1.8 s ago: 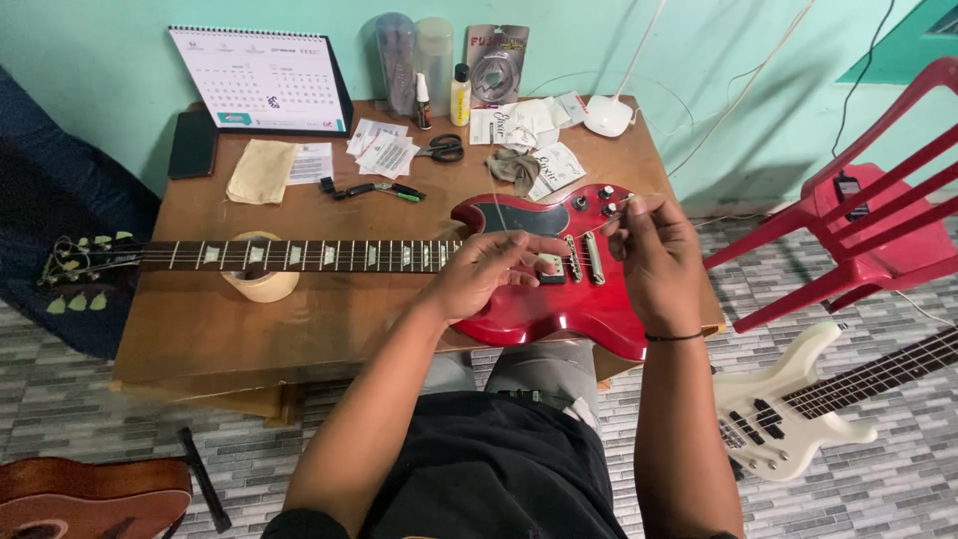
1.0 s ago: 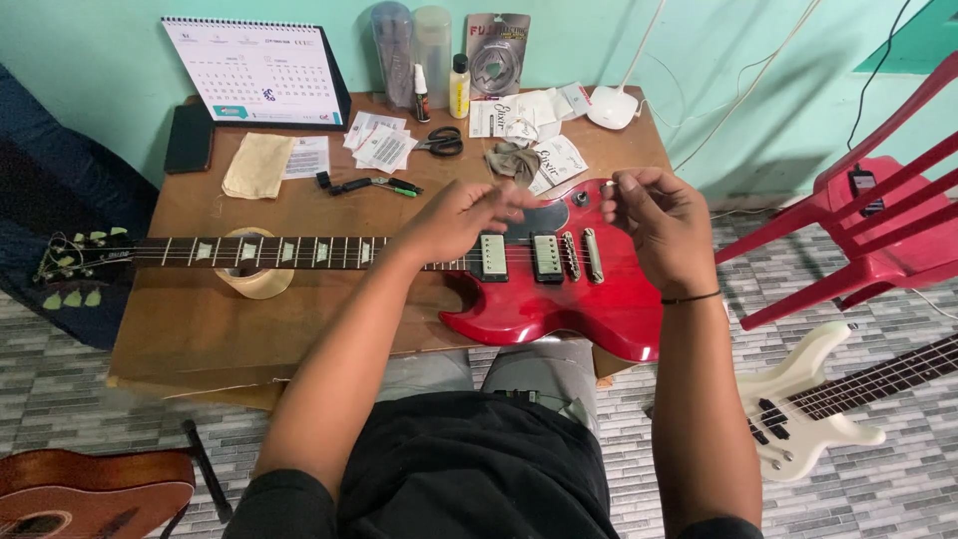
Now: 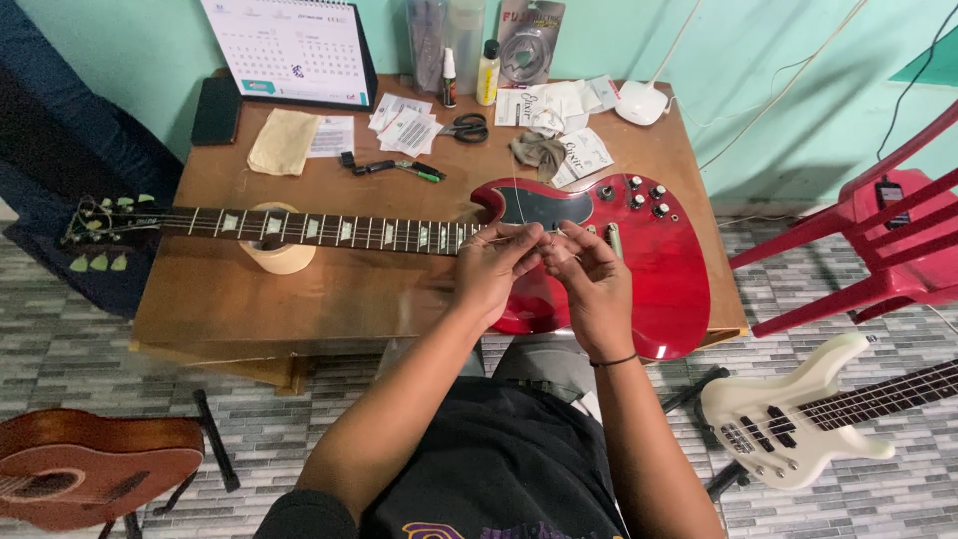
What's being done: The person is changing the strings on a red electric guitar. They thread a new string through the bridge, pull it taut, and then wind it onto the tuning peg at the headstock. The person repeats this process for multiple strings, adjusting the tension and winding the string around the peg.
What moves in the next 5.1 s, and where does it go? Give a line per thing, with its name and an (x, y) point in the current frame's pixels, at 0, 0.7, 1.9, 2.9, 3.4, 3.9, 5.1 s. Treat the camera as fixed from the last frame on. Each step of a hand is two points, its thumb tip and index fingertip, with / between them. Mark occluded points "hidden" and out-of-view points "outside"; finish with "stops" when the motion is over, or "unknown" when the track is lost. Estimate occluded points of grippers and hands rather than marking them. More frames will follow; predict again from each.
thin loose guitar string: (531, 232) (541, 286) (542, 306) (613, 112) (567, 95) (573, 109) hidden
left hand: (540, 228)/(535, 231) (489, 235)/(492, 239) (540, 230)/(537, 265) (583, 74)/(578, 60) (531, 99)/(546, 91) (547, 100)/(549, 89) (447, 176)/(444, 169)
right hand: (559, 252)/(562, 230) (634, 239)/(627, 238) (567, 257)/(579, 254) (645, 78)/(649, 82) (584, 98)/(591, 92) (593, 101)/(597, 92) (523, 172)/(525, 170)

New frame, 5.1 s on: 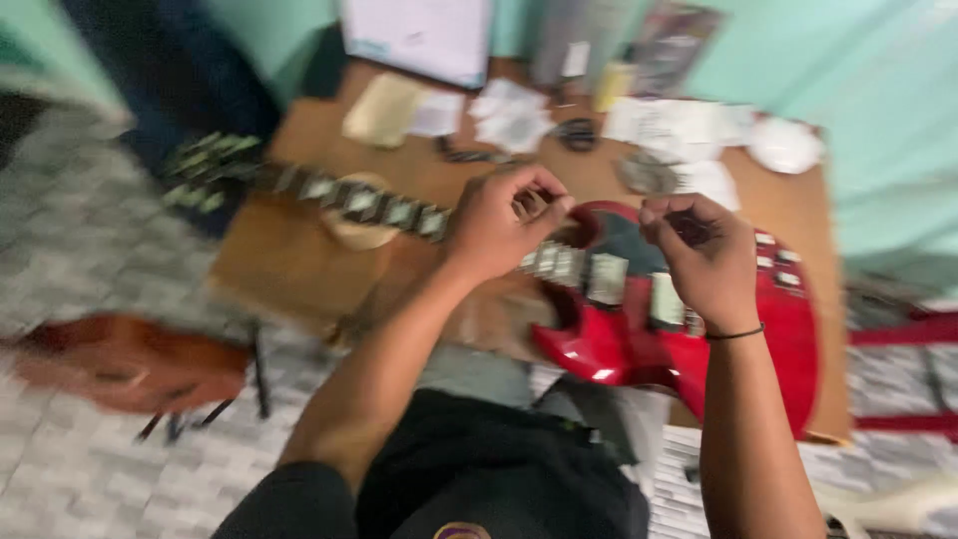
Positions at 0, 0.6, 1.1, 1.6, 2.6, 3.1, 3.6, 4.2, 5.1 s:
left hand: (556, 206)/(554, 196) (190, 220)/(185, 217) (191, 211)/(175, 200) (164, 192)/(178, 200) (177, 191)/(207, 202) (186, 194)/(184, 197) (182, 195)/(198, 206) (177, 193)/(188, 198) (182, 193)/(185, 195)
right hand: (641, 217)/(643, 214) (362, 220)/(362, 214) (298, 195)/(304, 194) (294, 184)/(300, 185) (291, 188)/(295, 189) (297, 190)/(302, 190) (305, 190)/(310, 192) (301, 193)/(306, 192) (309, 187)/(318, 192)

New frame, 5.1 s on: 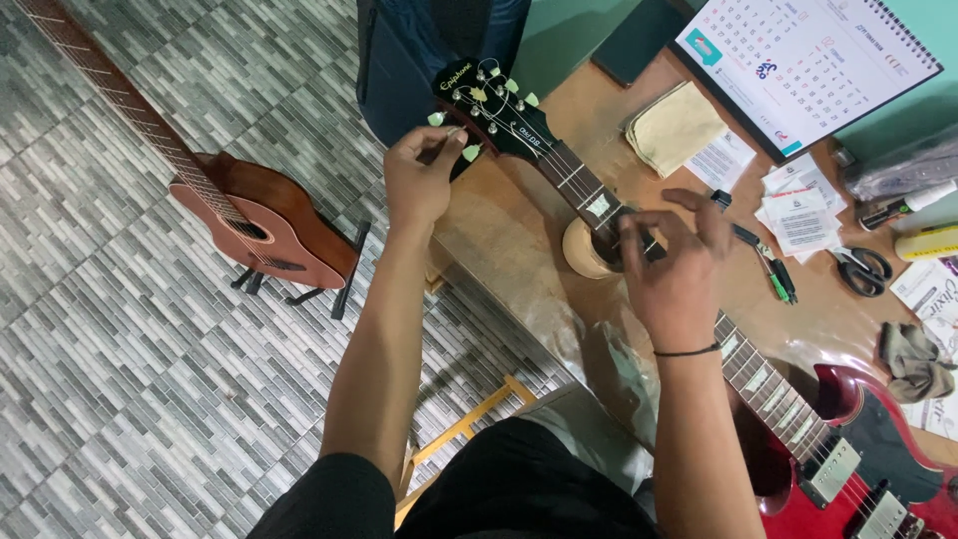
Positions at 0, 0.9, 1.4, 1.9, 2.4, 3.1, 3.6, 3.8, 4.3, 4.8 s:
guitar string with curled end: (494, 99) (494, 99) (494, 99) (494, 99) (494, 99) (461, 76) (449, 84) (455, 97) (448, 101) (434, 102)
left hand: (463, 131)/(460, 132) (463, 132)/(458, 132) (455, 123)/(467, 149) (461, 136)/(457, 133) (457, 128)/(447, 131) (449, 92)/(447, 96) (443, 82)/(450, 86) (448, 97)/(448, 107) (453, 122)/(451, 129) (443, 109)/(434, 96)
right hand: (626, 220)/(628, 228) (623, 229)/(624, 231) (632, 228)/(632, 234) (638, 229)/(638, 234) (648, 232)/(651, 240) (629, 237)/(632, 239) (627, 236)/(629, 240) (607, 218)/(609, 218) (482, 109)/(474, 98) (480, 106)/(464, 96)

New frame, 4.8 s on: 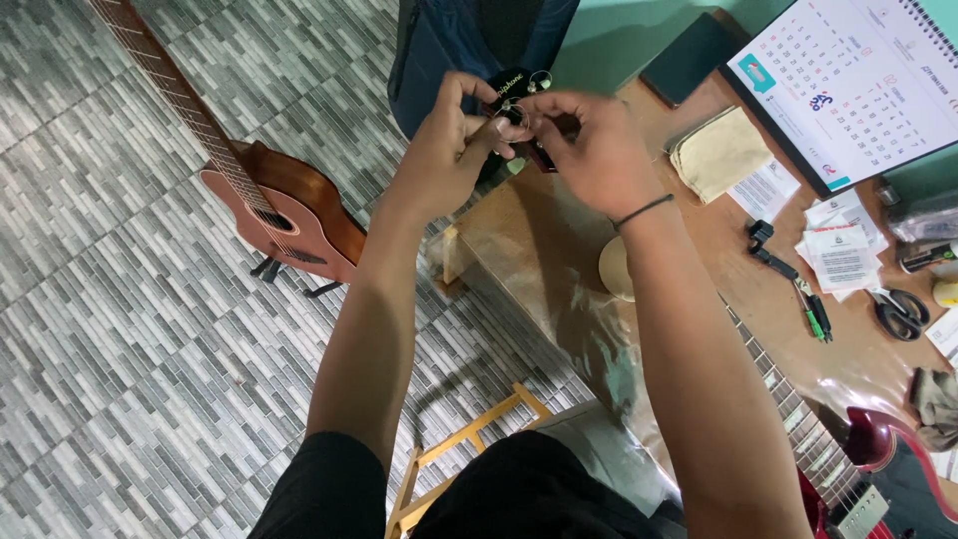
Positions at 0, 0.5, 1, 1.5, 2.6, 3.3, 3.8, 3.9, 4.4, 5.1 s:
guitar string with curled end: (510, 120) (518, 118) (519, 116) (518, 114) (507, 116) (532, 113) (527, 115) (529, 114) (542, 123) (536, 107)
left hand: (502, 122)/(494, 107) (507, 121)/(506, 126) (505, 124)/(501, 133) (512, 133)/(520, 125) (503, 118)/(503, 112) (519, 116)/(524, 111) (519, 105)/(520, 102) (516, 103)/(522, 96) (528, 103)/(535, 127) (527, 90)/(534, 134)
right hand: (537, 120)/(521, 108) (532, 123)/(526, 133) (547, 121)/(545, 106) (536, 120)/(530, 115) (519, 122)/(517, 112) (550, 96)/(547, 90) (547, 120)/(541, 114) (544, 122)/(540, 113) (568, 119)/(562, 110) (565, 115)/(544, 100)

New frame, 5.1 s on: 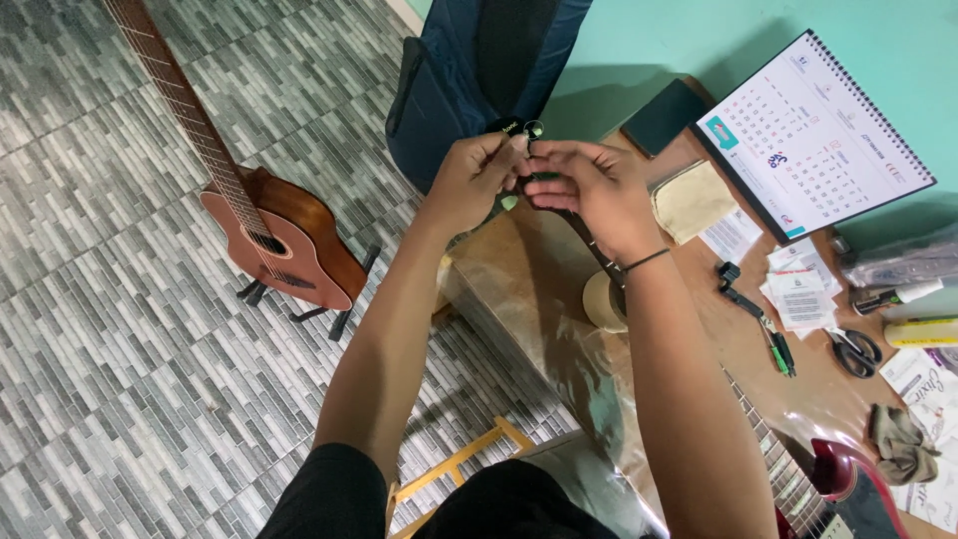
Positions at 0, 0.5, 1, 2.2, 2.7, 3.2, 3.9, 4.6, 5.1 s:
guitar string with curled end: (527, 153) (514, 145) (527, 151) (558, 161) (554, 132) stops
left hand: (520, 138)/(525, 176) (500, 149)/(499, 151) (499, 156)/(513, 144) (540, 175)/(546, 173) (507, 178)/(498, 179) (490, 183)/(500, 207) (497, 195)/(491, 185) (502, 185)/(497, 191) (496, 183)/(492, 196)
right hand: (553, 161)/(534, 147) (602, 154)/(610, 105) (545, 156)/(541, 163) (598, 220)/(605, 217) (648, 278)/(649, 282) (660, 306)/(658, 310) (685, 307)/(686, 315) (682, 310)/(682, 319) (664, 315)/(665, 324)

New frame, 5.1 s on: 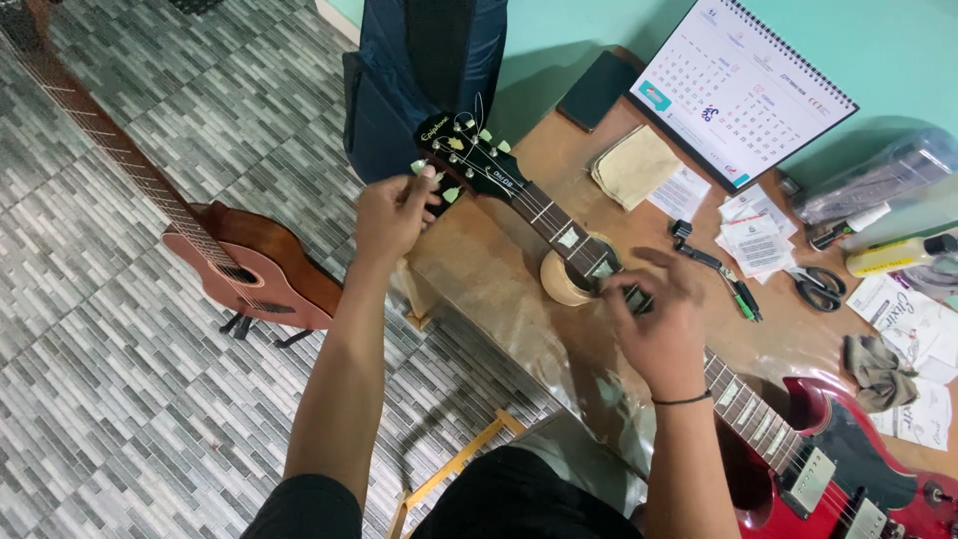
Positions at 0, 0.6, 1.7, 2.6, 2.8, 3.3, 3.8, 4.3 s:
right hand: (611, 277)/(615, 285) (622, 267)/(624, 273) (612, 269)/(616, 275) (628, 264)/(626, 268) (617, 266)/(620, 267) (616, 278)/(619, 283) (612, 275)/(615, 280) (622, 271)/(624, 278)

